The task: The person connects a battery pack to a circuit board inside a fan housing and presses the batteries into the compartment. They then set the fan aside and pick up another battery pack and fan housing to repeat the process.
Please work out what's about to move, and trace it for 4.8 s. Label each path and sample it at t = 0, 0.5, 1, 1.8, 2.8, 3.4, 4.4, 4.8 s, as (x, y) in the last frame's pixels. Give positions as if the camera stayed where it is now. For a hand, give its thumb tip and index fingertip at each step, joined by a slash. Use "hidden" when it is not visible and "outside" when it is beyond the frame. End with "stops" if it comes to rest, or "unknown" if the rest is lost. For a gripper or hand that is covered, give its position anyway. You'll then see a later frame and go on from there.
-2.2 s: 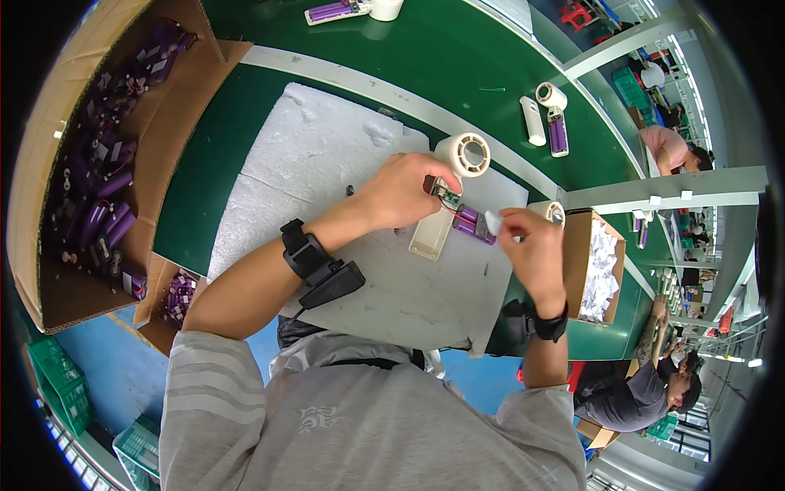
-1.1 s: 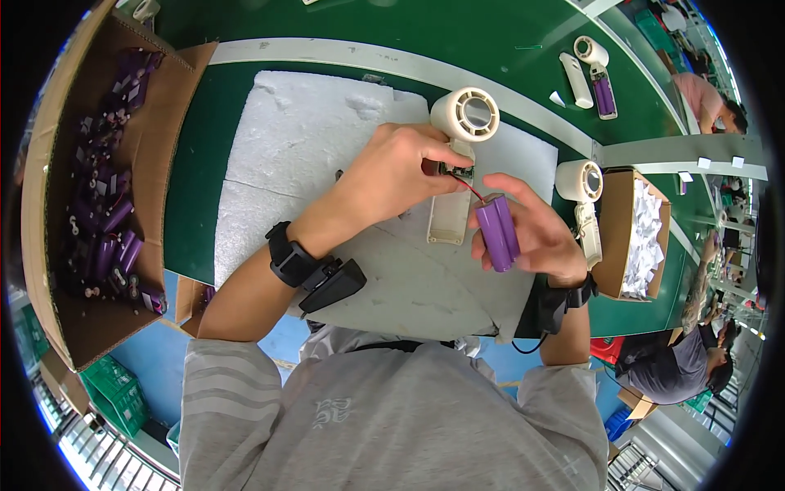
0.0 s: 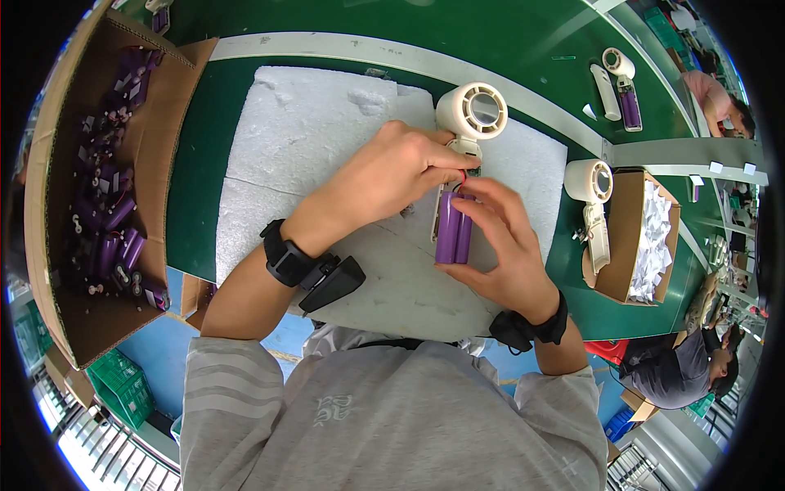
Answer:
cream handheld fan housing: (464, 155) (466, 155) (469, 155) (476, 145) (476, 185) (499, 212) (495, 217) (490, 213)
purple battery pack: (454, 227) (455, 215) (459, 210) (464, 198) (459, 237) (471, 267) (470, 279) (465, 277)
left hand: (456, 175)/(475, 158) (456, 174)/(475, 159) (457, 176)/(475, 159) (450, 204)/(472, 162) (448, 212)/(477, 169) stops
right hand: (450, 262)/(454, 204) (449, 252)/(455, 201) (447, 245)/(471, 210) (444, 242)/(462, 175) (446, 251)/(464, 191) (444, 271)/(469, 203) (447, 263)/(462, 208) (447, 263)/(463, 207)

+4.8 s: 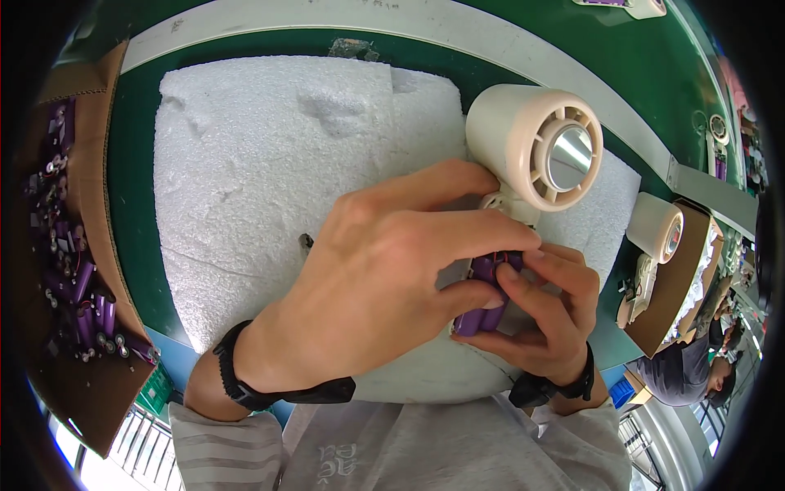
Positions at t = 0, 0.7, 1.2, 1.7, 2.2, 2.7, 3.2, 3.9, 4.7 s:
cream handheld fan housing: (515, 206) (497, 142) (511, 94) outside stops
purple battery pack: (483, 296) (478, 217) (496, 156) outside stops
cream handheld fan housing: (648, 255) (648, 255) (648, 255) (648, 255) (670, 269) (539, 260) (523, 267) (531, 231) (532, 235)
purple battery pack: hidden hidden hidden hidden hidden hidden hidden (269, 35) (533, 124)
small white adhesive backing paper: hidden hidden hidden hidden hidden hidden hidden (280, 26) (539, 129)
left hand: (476, 288)/(521, 237) (481, 258)/(550, 189) (493, 194)/(521, 120) (470, 117)/(473, 89) (382, 8)/(383, 7) (91, 73)/(75, 77) (88, 68)/(79, 73) (166, 82)/(213, 3) (494, 111)/(513, 88)
right hand: (465, 325)/(496, 273) (468, 290)/(505, 235) (489, 239)/(525, 172) (644, 130)/(675, 90) (663, 193)/(691, 151) (534, 196)/(581, 128) (513, 208)/(559, 134) (520, 210)/(560, 130) (523, 210)/(536, 194)

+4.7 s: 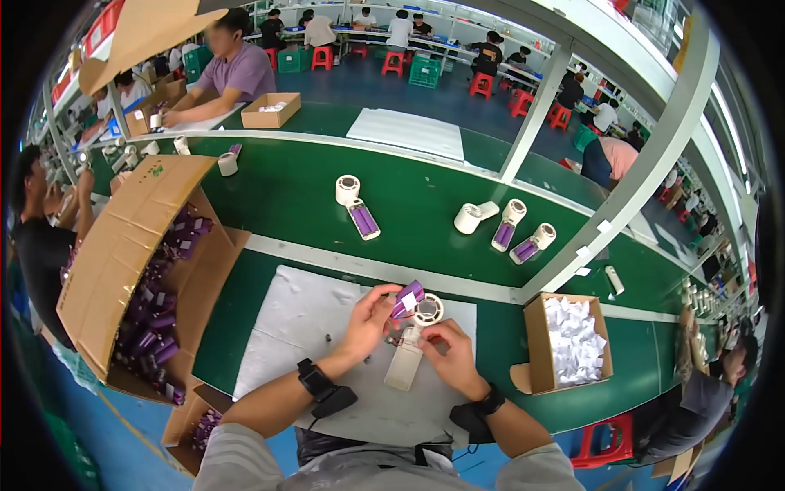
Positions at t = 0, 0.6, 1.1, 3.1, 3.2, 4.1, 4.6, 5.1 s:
purple battery pack: (407, 300) (427, 320) (434, 328) (449, 328) (452, 328) (435, 367) (425, 372) (442, 369)
left hand: (390, 297)/(399, 290) (422, 331)/(422, 312) (425, 346)/(427, 325) (389, 371)/(391, 357) (390, 368)/(392, 353) (398, 364)/(408, 349) (389, 360)/(404, 355) (404, 360)/(405, 356)
right hand: (419, 342)/(422, 332) (434, 335)/(431, 324) (435, 332)/(434, 324) (433, 331)/(443, 318) (436, 332)/(446, 320) (412, 362)/(423, 355) (409, 366)/(418, 362) (415, 366)/(426, 357)

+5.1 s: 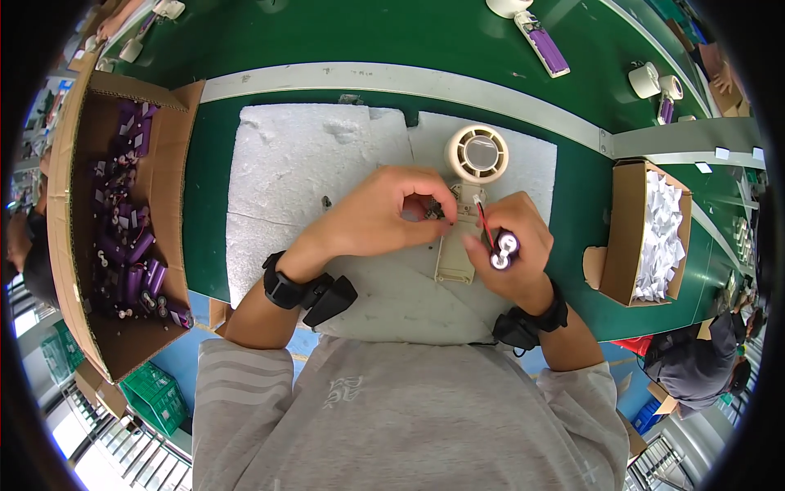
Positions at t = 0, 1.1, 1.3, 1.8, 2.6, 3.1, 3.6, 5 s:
purple battery pack: (503, 249) (498, 238) (498, 237) (499, 241) (501, 238) (499, 231) (501, 234) (499, 246)
left hand: (447, 229)/(449, 222) (439, 217)/(452, 210) (439, 221)/(454, 211) (436, 223)/(462, 191) (435, 217)/(472, 191) (441, 216)/(465, 194) (443, 216)/(463, 201) (446, 215)/(470, 194)
right hand: (462, 235)/(481, 229) (455, 228)/(458, 213) (458, 228)/(459, 215) (458, 231)/(459, 218) (465, 228)/(467, 208) (465, 221)/(478, 190) (464, 219)/(475, 190) (475, 224)/(477, 203)

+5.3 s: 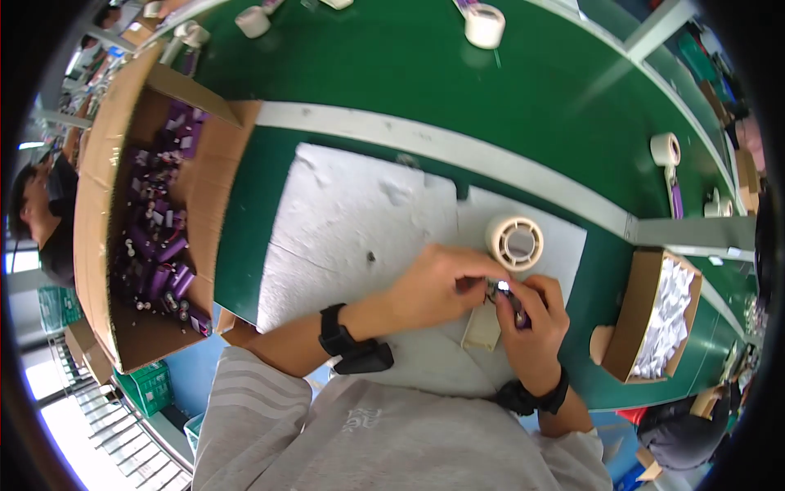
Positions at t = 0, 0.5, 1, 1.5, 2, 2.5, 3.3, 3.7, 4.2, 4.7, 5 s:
cream handheld fan housing: (500, 282) (501, 270) (495, 243) (491, 245) (489, 244) (492, 243) (494, 244) (495, 234) stops
purple battery pack: (520, 315) (524, 300) (528, 273) (518, 275) (511, 271) (515, 271) (526, 274) (525, 270) (504, 316) (495, 315) (480, 299)
small white adhesive backing paper: hidden hidden (516, 344) (513, 345) hidden hidden (522, 333) (609, 239) stops
left hand: (479, 285)/(502, 275) (479, 279)/(511, 272) (487, 252)/(506, 239) (473, 260)/(499, 248) (475, 259)/(500, 246) (478, 259)/(500, 244) (477, 257)/(501, 246) (477, 252)/(503, 237) (473, 259)/(499, 243) stops
right hand: (501, 296)/(511, 281) (501, 306)/(515, 278) (530, 286)/(534, 254) (526, 288)/(532, 283) (520, 288)/(526, 289) (526, 281)/(531, 281) (558, 268)/(563, 260) (549, 251)/(567, 213) (505, 329)/(495, 260) (483, 359)/(483, 279) (471, 334)/(479, 285)

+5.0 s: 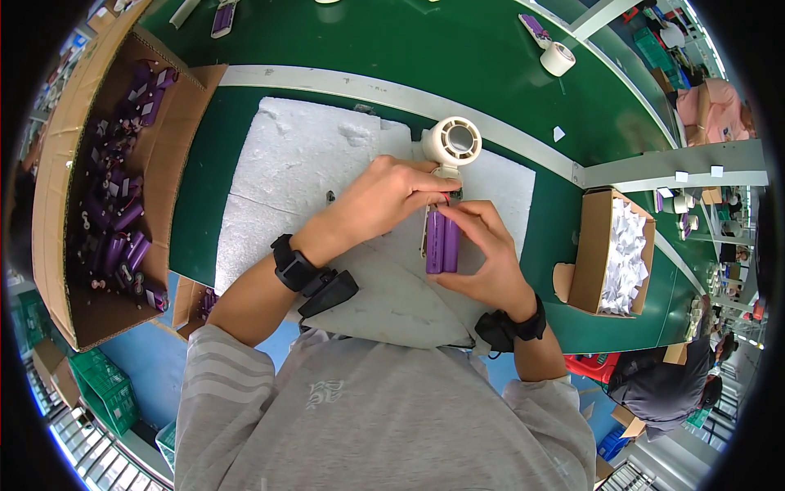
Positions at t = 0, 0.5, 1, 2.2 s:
purple battery pack: (442, 239) (441, 235) (440, 237) (439, 221)
left hand: (437, 200)/(457, 181) (434, 201)/(456, 184) (434, 202)/(455, 187) (434, 223)/(453, 187)
right hand: (436, 275)/(441, 219) (434, 268)/(442, 221) (438, 268)/(444, 229) (430, 253)/(442, 191)

